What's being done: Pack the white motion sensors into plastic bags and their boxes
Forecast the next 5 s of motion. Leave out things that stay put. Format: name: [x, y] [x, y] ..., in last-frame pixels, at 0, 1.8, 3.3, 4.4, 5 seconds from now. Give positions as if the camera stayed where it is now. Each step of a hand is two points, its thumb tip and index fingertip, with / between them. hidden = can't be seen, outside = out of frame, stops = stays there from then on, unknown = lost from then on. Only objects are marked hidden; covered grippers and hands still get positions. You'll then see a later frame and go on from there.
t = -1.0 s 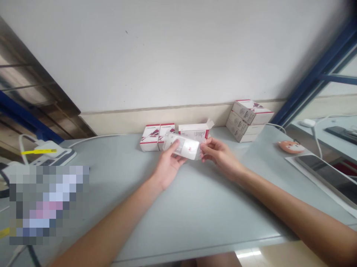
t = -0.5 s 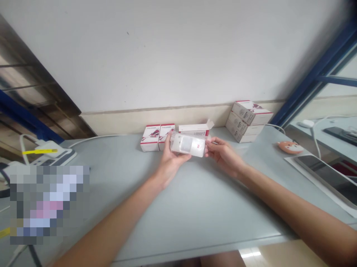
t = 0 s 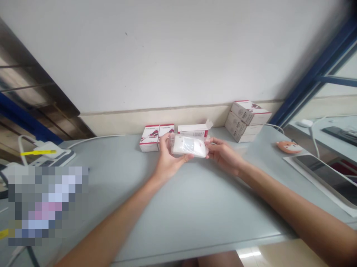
white motion sensor in clear plastic bag: [189, 146] [185, 150] [190, 152] [226, 118] [204, 134]
red and white detector box: [192, 131] [192, 131] [192, 131] [195, 154] [191, 165]
left hand: [194, 155]/[173, 136] [174, 139]/[184, 156] [196, 152]/[189, 154] [202, 145]/[199, 132] [194, 156]/[191, 144]
right hand: [203, 144]/[207, 146] [204, 146]/[207, 150] [191, 165]/[189, 142] [219, 134]/[224, 110] [209, 152]/[205, 133]

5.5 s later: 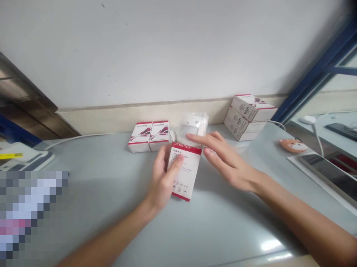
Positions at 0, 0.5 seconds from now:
white motion sensor in clear plastic bag: [192, 131] [185, 139]
right hand: [205, 153]/[188, 136] [204, 152]/[196, 130]

